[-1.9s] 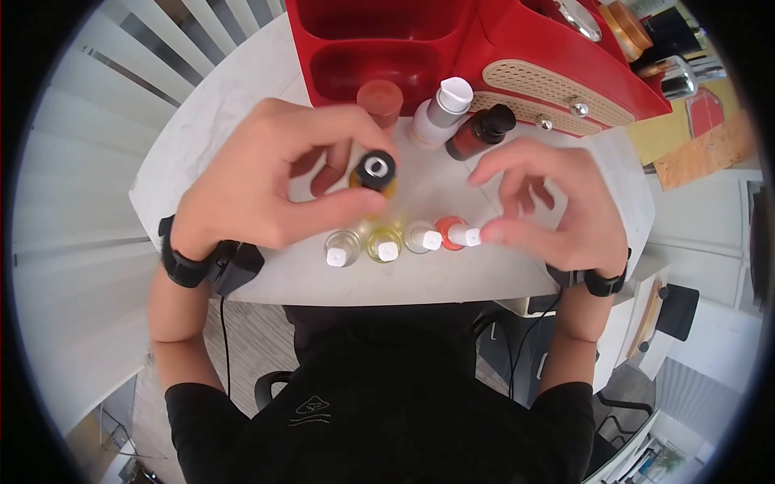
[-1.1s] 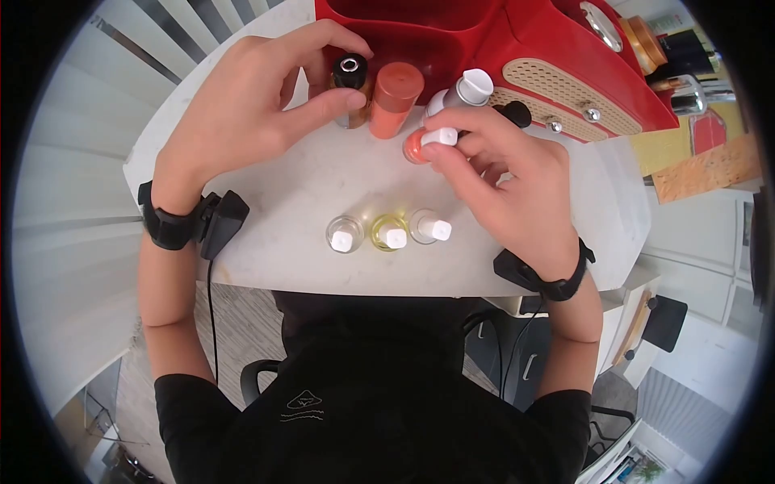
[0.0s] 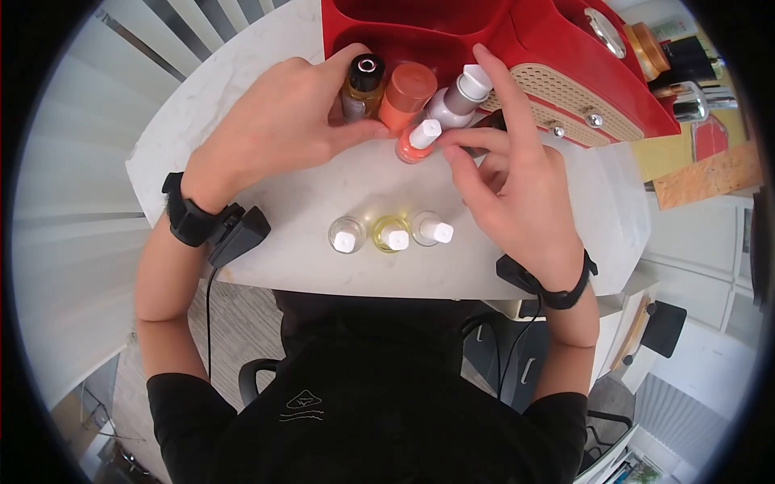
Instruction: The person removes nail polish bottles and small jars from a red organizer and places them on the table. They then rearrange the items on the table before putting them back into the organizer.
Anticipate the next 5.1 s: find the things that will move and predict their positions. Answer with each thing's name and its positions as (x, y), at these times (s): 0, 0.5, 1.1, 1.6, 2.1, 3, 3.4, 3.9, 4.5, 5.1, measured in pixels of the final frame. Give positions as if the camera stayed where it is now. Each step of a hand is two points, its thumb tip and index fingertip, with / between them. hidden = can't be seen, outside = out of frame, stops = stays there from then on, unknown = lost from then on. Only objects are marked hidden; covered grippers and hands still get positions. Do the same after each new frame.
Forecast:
yellow nail polish bottle: (392, 235) (392, 235) (392, 235) (392, 235) (392, 235) (465, 203) (495, 165) (491, 156) (497, 163) (497, 163)
clear nail polish bottle: (346, 236) (346, 236) (346, 236) (346, 236) (355, 208) (374, 153) (380, 136) (380, 136) (380, 136) (376, 148)
milky clear nail polish bottle: (431, 230) (431, 230) (431, 230) (434, 231) (460, 153) (458, 153) (458, 153) (458, 153) (461, 163) (424, 246)
left hand: (373, 134)/(364, 69) (387, 132)/(377, 69) (369, 136)/(377, 59) (370, 225)/(379, 176) (370, 265)/(400, 230) (366, 163)/(372, 139) (374, 139)/(377, 116) (353, 96)/(376, 48) (362, 138)/(397, 108) (363, 154)/(383, 136)
right hand: (457, 157)/(481, 59) (485, 152)/(517, 107) (494, 148)/(530, 98) (451, 244)/(448, 222) (476, 169)/(479, 136) (484, 210)/(480, 195) (512, 173)/(510, 154) (509, 162)/(514, 137) (475, 178)/(474, 149) (469, 239)/(461, 210)

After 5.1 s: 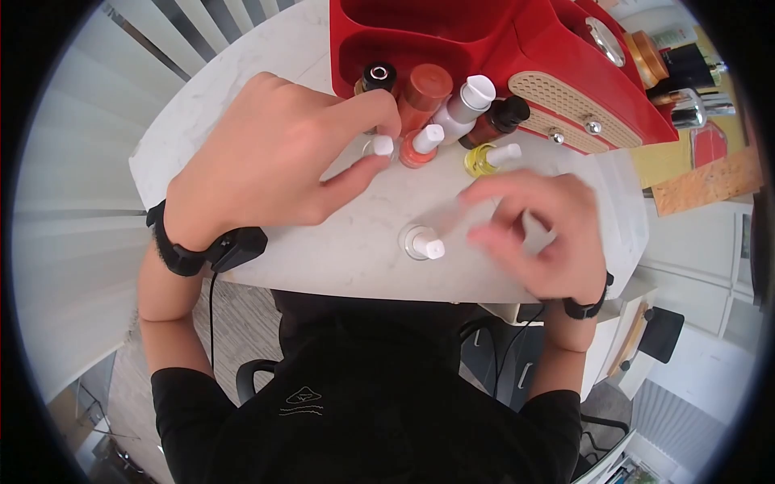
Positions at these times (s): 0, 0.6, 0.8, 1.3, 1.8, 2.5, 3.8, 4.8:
amber bottle with black cap: (375, 85) (375, 85) (375, 85) (375, 85) (375, 85) (375, 85) (365, 202) (356, 207)
coral cosmetic bottle: (423, 97) (423, 97) (423, 97) (423, 97) (423, 97) (423, 97) (423, 97) (415, 111)
white pump bottle: (463, 109) (463, 109) (463, 109) (463, 109) (463, 109) (463, 109) (476, 136) (423, 197)
dark brown bottle with black cap: (495, 122) (495, 122) (495, 122) (495, 122) (505, 144) (476, 223) (463, 228) (463, 228)
coral nail polish bottle: (421, 146) (421, 146) (421, 146) (425, 142) (356, 207) (351, 257) stops
yellow nail polish bottle: (489, 159) (483, 195) (461, 242) (463, 264) stops
clear nail polish bottle: (379, 149) (387, 239) stops
left hand: (366, 155)/(386, 137) (378, 265)/(387, 233) (397, 199)/(420, 166) (416, 155)/(438, 126) (341, 218)/(358, 202) (328, 258)/(352, 226) (357, 236)/(377, 193) (392, 127)/(411, 77)
right hand: (469, 241)/(461, 212) (500, 205)/(500, 190) (475, 249)/(474, 238) (493, 198)/(499, 155) (501, 147)/(536, 130) (481, 251)/(502, 216) (480, 148)/(491, 112) (489, 228)/(476, 166)

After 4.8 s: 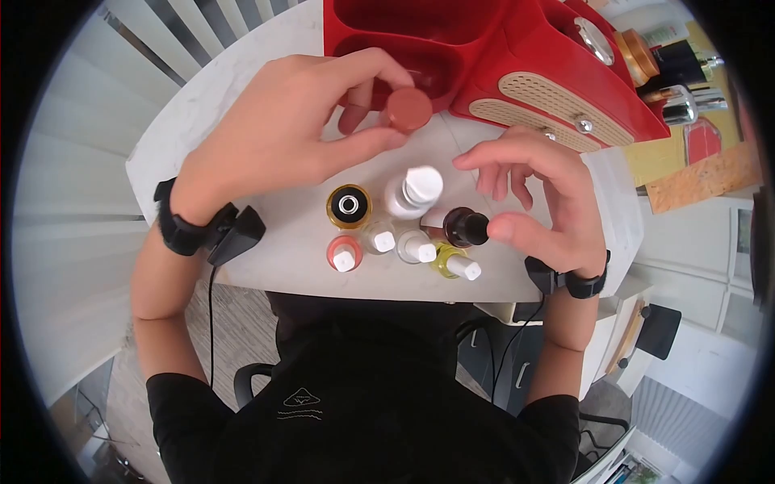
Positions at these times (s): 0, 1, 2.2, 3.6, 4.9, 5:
amber bottle with black cap: (349, 207) (349, 207) (349, 207) (377, 88) (399, 98) (399, 98)
coral cosmetic bottle: (406, 113) (339, 155) (430, 104) (440, 101) stops
dark brown bottle with black cap: (455, 226) (457, 126) (466, 111) stops
clear nail polish bottle: (380, 238) (380, 238) (380, 238) (380, 238) (393, 223) (388, 204)
left hand: (383, 129)/(401, 79) (303, 180)/(344, 140) (400, 119)/(420, 76) (361, 111)/(367, 73) (361, 226)/(395, 208) (360, 203)/(388, 184)
right hand: (480, 226)/(466, 165) (471, 142)/(475, 105) (424, 233)/(412, 174) (454, 297)/(458, 248) (451, 247)/(464, 217) (444, 273)/(452, 245)

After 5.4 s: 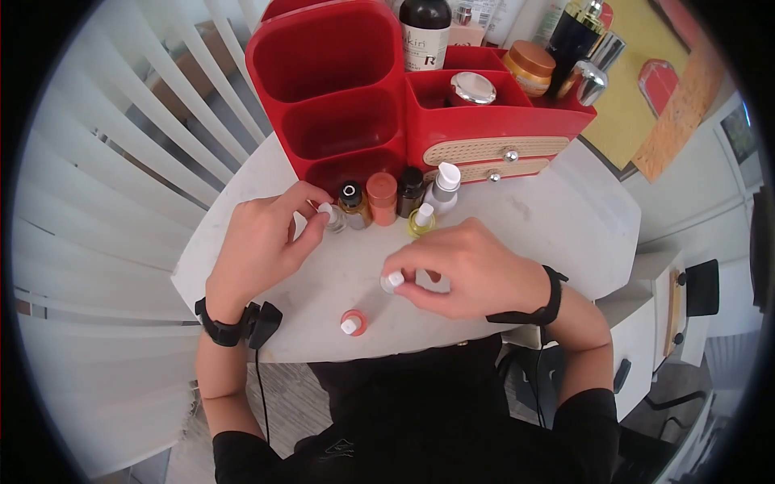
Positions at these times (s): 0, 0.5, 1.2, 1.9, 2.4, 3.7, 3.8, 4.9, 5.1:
coral nail polish bottle: (352, 323) (352, 323) (342, 284) (347, 242) (347, 244) (286, 245) (272, 231) (269, 214) (269, 214)
yellow nail polish bottle: (421, 220) (421, 220) (421, 220) (421, 220) (421, 220) (322, 264) (294, 245) (288, 219) (288, 219)
milky clear nail polish bottle: (394, 282) (387, 233) (386, 230) (386, 230) (386, 230) (386, 230) (386, 230) (307, 260) (278, 262)
left hand: (315, 220)/(320, 203) (315, 273)/(319, 252) (348, 296)/(347, 277) (353, 260)/(344, 234) (339, 266)/(289, 228) (286, 253)/(277, 237) (274, 240)/(264, 224) (317, 277)/(301, 248) (300, 276)/(281, 251)
right hand: (406, 289)/(400, 277) (392, 238)/(387, 215) (449, 237)/(447, 227) (460, 262)/(459, 247) (453, 235)/(467, 187) (322, 270)/(317, 254) (296, 251)/(291, 236) (320, 241)/(316, 211) (352, 206)/(355, 176)

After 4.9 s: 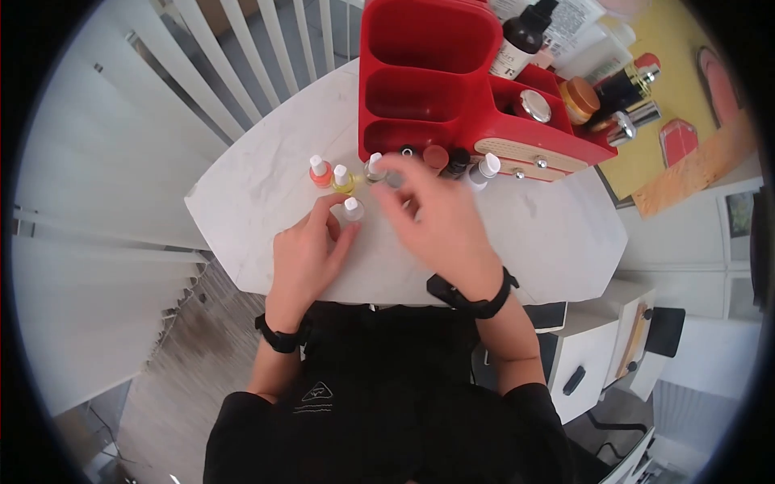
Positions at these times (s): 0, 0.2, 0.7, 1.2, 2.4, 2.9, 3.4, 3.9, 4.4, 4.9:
amber bottle with black cap: (403, 159) (401, 166) (350, 200) (342, 195) stops
coral cosmetic bottle: (434, 159) (434, 159) (434, 159) (433, 159) (370, 184) stops
white pump bottle: (483, 172) (483, 172) (483, 172) (483, 172) (483, 172) (483, 172) (430, 202) (402, 190) stops
dark brown bottle with black cap: (457, 163) (457, 163) (457, 163) hidden (433, 169) (411, 164) stops
milky clear nail polish bottle: (351, 211) (324, 207) (318, 185) stops
dark jar with silver lid: (532, 108) (532, 108) (532, 108) (532, 108) (532, 108) (532, 108) (532, 108) (532, 108) (536, 101) (548, 133)
left hand: (349, 227)/(341, 198) (334, 223)/(321, 197) (326, 202)/(310, 175) (322, 224)/(311, 215) (391, 231)/(392, 206) (392, 232)/(399, 214) (396, 243)/(401, 229) (402, 239)/(407, 221) stops
right hand: (375, 198)/(377, 172) (404, 174)/(412, 150) (351, 213)/(351, 183) (419, 179)/(432, 143) (433, 176)/(442, 153) (455, 182)/(465, 148) (425, 205)/(439, 179) (482, 189)/(496, 174) (524, 101)/(554, 105) (548, 149)/(569, 121)

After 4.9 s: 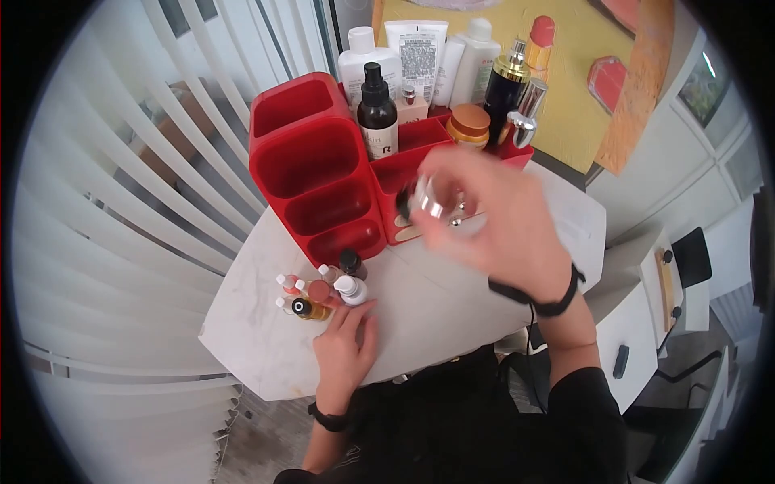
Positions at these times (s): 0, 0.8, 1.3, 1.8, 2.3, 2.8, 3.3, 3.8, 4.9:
dark jar with silver lid: (420, 202) (398, 285) stops
small blue jar with silver lid: hidden hidden hidden (467, 224) (467, 224) (467, 224) (477, 215) (527, 205) (424, 277)
red drawer with woven front and silver knob: (444, 207) (444, 207) (447, 208) (471, 249) (475, 251) (454, 245) (454, 245) (458, 197) (459, 196)
left hand: (372, 319)/(373, 304) (398, 332)/(399, 325) (461, 371)/(459, 360) (449, 382)/(448, 377) (520, 389)/(515, 386) (490, 383)/(477, 383) (491, 314)/(482, 302) (481, 256)/(466, 231) (390, 342)/(395, 332)
right hand: (420, 219)/(426, 185) (459, 219)/(479, 221) (456, 215)/(473, 219) (480, 251)/(496, 256) (479, 258)/(500, 253) (480, 220)/(494, 210) (474, 221)/(491, 215) (528, 223)/(529, 187) (427, 294)/(424, 268)

